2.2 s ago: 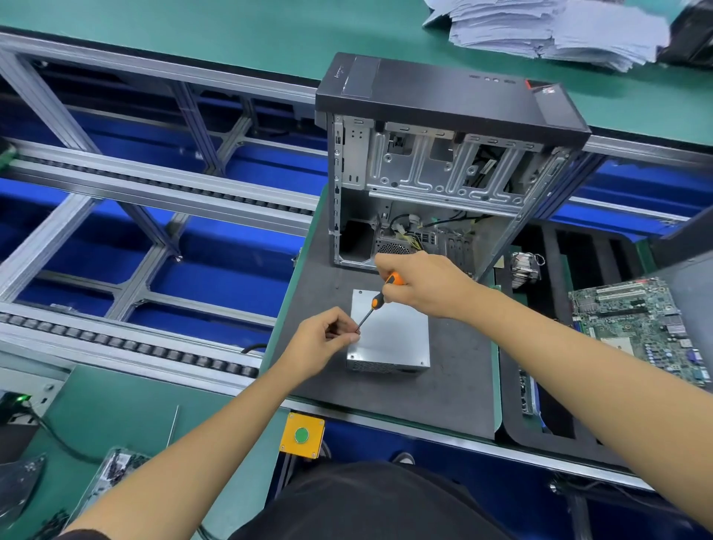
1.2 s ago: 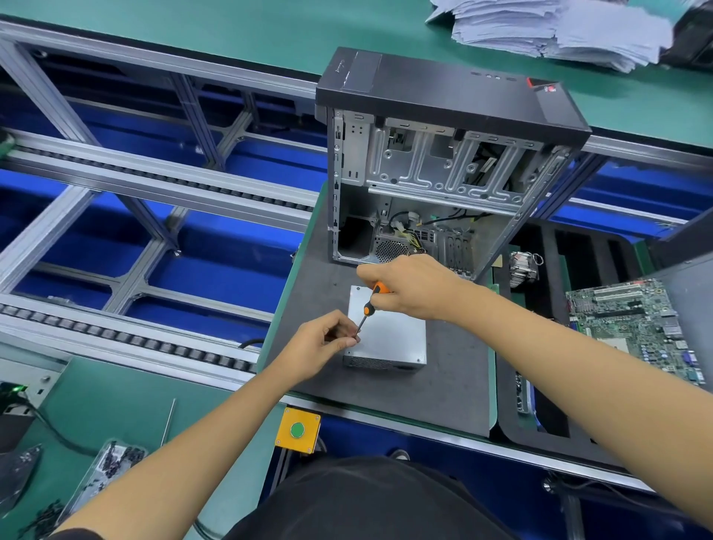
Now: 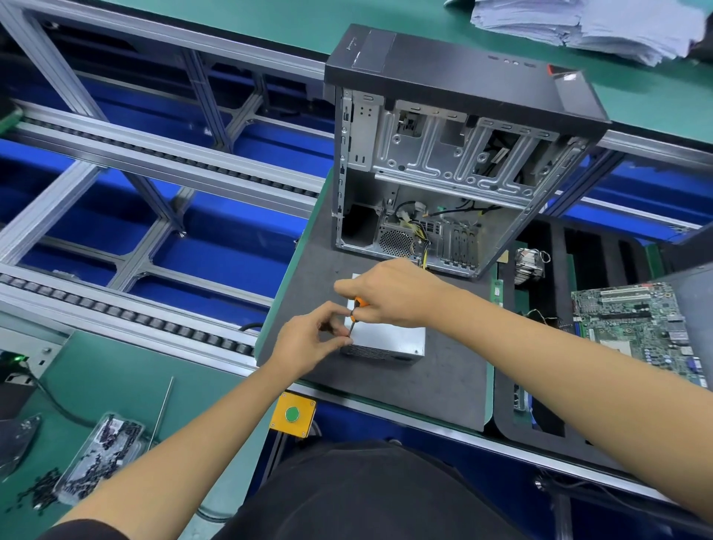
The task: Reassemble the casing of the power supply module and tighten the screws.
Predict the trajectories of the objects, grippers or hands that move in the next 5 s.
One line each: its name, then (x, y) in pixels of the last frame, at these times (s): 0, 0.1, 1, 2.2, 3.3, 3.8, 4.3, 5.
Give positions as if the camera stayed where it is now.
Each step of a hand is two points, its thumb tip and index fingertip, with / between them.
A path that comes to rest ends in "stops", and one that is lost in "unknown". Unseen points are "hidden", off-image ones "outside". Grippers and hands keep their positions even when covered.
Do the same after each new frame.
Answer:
orange and black screwdriver: (358, 306) (356, 307) (339, 315) (334, 304) (362, 300) (374, 290) (386, 290) (351, 292)
left hand: (353, 341)/(351, 317) (355, 341)/(351, 313) (352, 342)/(344, 318) (345, 344)/(339, 335) (347, 339)/(353, 341) (363, 331)/(360, 327) (372, 325)/(367, 322) (338, 331)/(340, 328)
right hand: (355, 303)/(363, 295) (354, 305)/(360, 297) (336, 313)/(339, 306) (327, 307)/(333, 298) (363, 291)/(364, 284) (376, 280)/(380, 270) (387, 284)/(391, 273) (352, 296)/(353, 287)

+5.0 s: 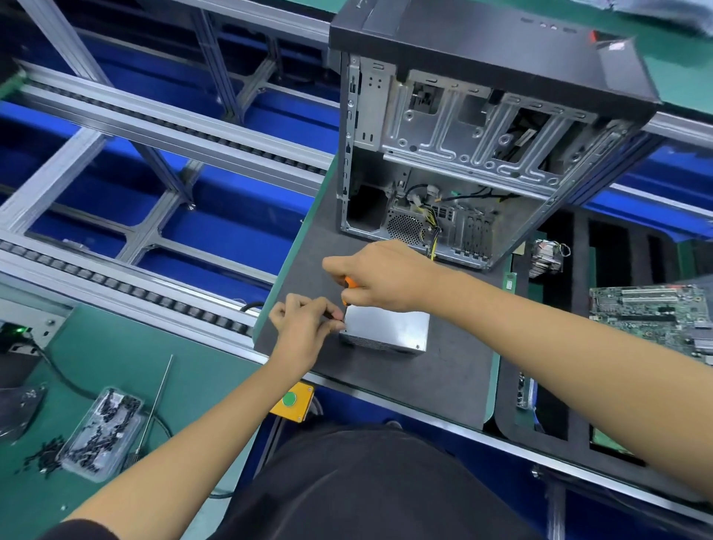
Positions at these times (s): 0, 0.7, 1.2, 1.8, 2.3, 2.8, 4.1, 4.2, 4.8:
orange and black screwdriver: (349, 285) (343, 297) (336, 298) (345, 300) (343, 297) (341, 314) stops
left hand: (337, 321)/(338, 318) (347, 330)/(343, 327) (347, 331)/(342, 328) (349, 332)/(345, 327) (351, 329)/(347, 319) (349, 331)/(354, 311) (347, 307)/(350, 305) (348, 321)/(352, 304) (354, 323)/(350, 304)
right hand: (350, 288)/(352, 279) (342, 299)/(343, 291) (336, 299)/(337, 291) (345, 298)/(343, 290) (339, 295)/(343, 284) (336, 308)/(334, 296) (341, 297)/(328, 294) (340, 300)/(338, 293) (337, 304)/(349, 287)

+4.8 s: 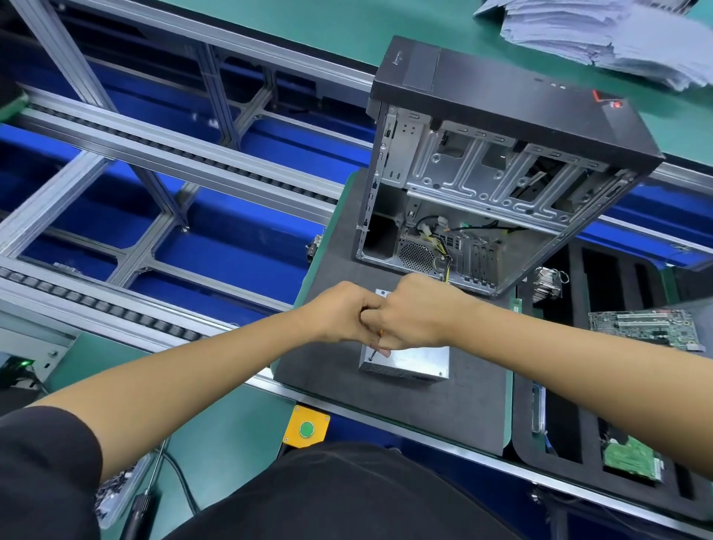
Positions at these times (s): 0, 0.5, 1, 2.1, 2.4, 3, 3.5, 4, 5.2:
orange and black screwdriver: (378, 341) (382, 334) (385, 338) (376, 343) (373, 355) (378, 340) (422, 305) (502, 289) (531, 308)
left hand: (387, 353)/(385, 334) (384, 351)/(378, 337) (383, 353)/(376, 342) (378, 333)/(386, 339) (378, 350)/(384, 339) (349, 281)/(351, 268) (356, 277)/(358, 279) (417, 305)/(427, 307) (445, 321)/(451, 320)
right hand: (373, 334)/(383, 317) (377, 334)/(378, 317) (381, 334)/(376, 321) (379, 329)/(368, 325) (382, 351)/(387, 340) (382, 334)/(381, 324) (427, 308)/(434, 296) (519, 291)/(526, 283) (546, 303)/(550, 293)

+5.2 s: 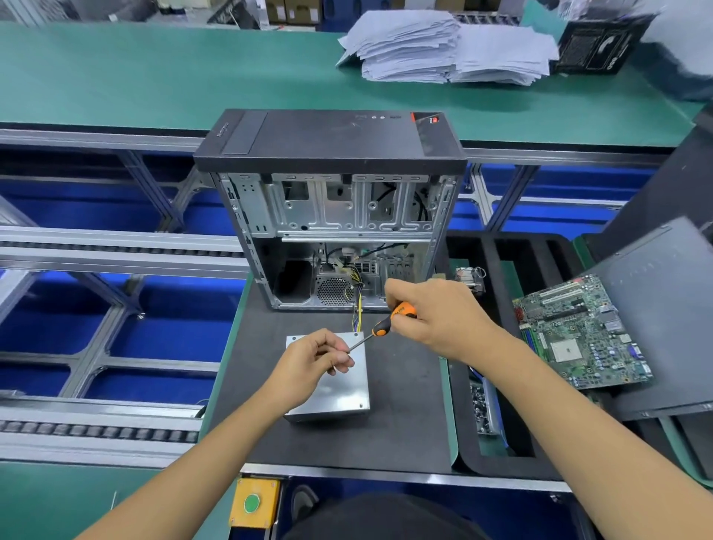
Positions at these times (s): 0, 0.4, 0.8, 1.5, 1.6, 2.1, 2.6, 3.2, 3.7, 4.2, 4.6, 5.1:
orange and black screwdriver: (384, 326) (372, 337) (367, 351) (361, 379) (360, 380) (360, 380) (360, 380) (366, 380) (362, 386) (360, 391) (363, 389) (365, 384)
left hand: (342, 354)/(345, 352) (339, 366)/(343, 362) (339, 378)/(349, 377) (352, 404)/(360, 400) (357, 409)/(359, 403) (367, 412)/(363, 409) (370, 402)/(363, 392) (369, 391)/(369, 388) (359, 393)/(360, 390) (370, 403)/(364, 383) (365, 393)/(368, 367) (362, 394)/(360, 365)
right hand: (397, 318)/(398, 307) (383, 328)/(388, 316) (376, 347)/(380, 334) (349, 379)/(359, 371) (349, 380)/(359, 372) (349, 377)/(355, 366) (353, 376)/(356, 364) (354, 384)/(344, 367) (356, 378)/(345, 372) (355, 378)/(347, 373) (361, 378)/(352, 377) (364, 380)/(354, 375)

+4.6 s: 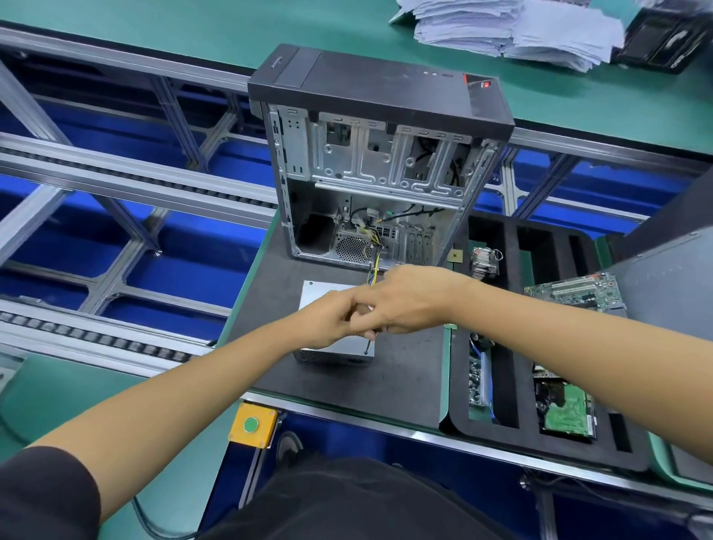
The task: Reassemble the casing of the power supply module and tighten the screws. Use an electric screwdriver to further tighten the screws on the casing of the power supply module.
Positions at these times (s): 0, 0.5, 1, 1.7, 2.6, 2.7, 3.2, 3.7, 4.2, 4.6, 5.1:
orange and black screwdriver: (373, 332) (376, 328) (366, 337) (370, 327) (365, 342) (363, 340) (344, 349) (337, 360) (337, 363) (330, 366) (379, 322)
left hand: (374, 336)/(381, 314) (371, 338)/(374, 311) (367, 351)/(370, 326) (369, 338)/(376, 333) (354, 330)/(364, 336) (358, 332)/(368, 335) (252, 406)/(260, 399) (236, 438)/(251, 425) (270, 411)/(281, 413) (329, 368)/(330, 368) (380, 317)/(376, 320)
right hand: (374, 320)/(366, 319) (376, 323)/(367, 317) (361, 324)/(358, 317) (367, 324)/(355, 306) (353, 325)/(362, 310) (351, 324)/(368, 308) (355, 368)/(350, 376) (333, 392)/(336, 382) (328, 389)/(328, 385) (324, 387)/(333, 392) (380, 340)/(387, 344)

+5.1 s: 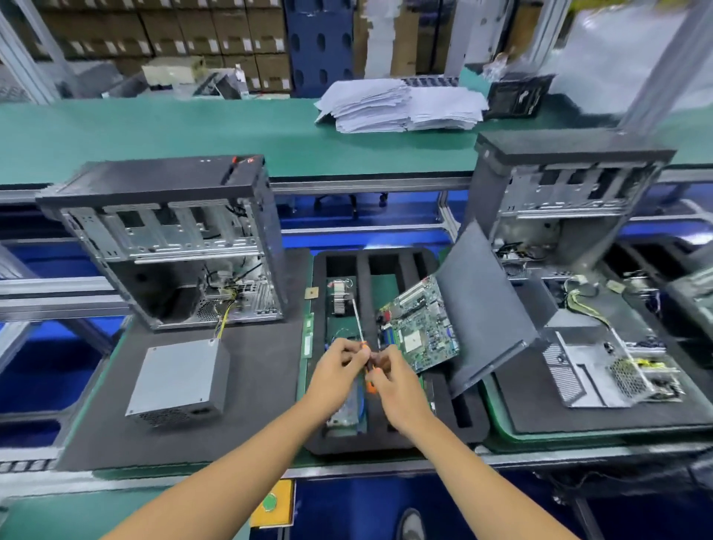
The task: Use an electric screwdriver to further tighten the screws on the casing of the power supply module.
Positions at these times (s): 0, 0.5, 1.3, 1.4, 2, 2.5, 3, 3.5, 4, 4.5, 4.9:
orange and black screwdriver: (365, 354) (420, 323) (401, 345) (390, 350) (328, 366) (286, 359) (292, 345) (277, 345) (295, 346) (282, 351) (281, 353)
open metal power supply casing: (596, 373) (596, 373) (456, 364) (445, 366) (371, 370) (313, 372) (300, 368) (302, 369) (317, 371) (309, 389) (309, 385)
power supply circuit board with yellow wires: (655, 373) (655, 373) (655, 373) (655, 373) (426, 340) (368, 362) (354, 356) (365, 359) (344, 320) (295, 338) (286, 352)
left hand: (365, 350)/(363, 354) (425, 327)/(416, 324) (400, 354)/(402, 349) (388, 359)/(390, 355) (345, 379)/(329, 371) (294, 376)/(286, 365) (302, 361)/(287, 351) (300, 363)/(275, 358) (316, 363)/(292, 355) (301, 367)/(281, 362) (299, 368)/(281, 364)
right hand: (370, 369)/(377, 370) (439, 350)/(442, 347) (465, 359)/(465, 349) (455, 367)/(455, 352) (410, 375)/(412, 357) (393, 372)/(407, 352) (375, 404)/(376, 363) (396, 392)/(392, 368) (369, 349)/(383, 331) (327, 379)/(340, 356) (314, 395)/(334, 366)

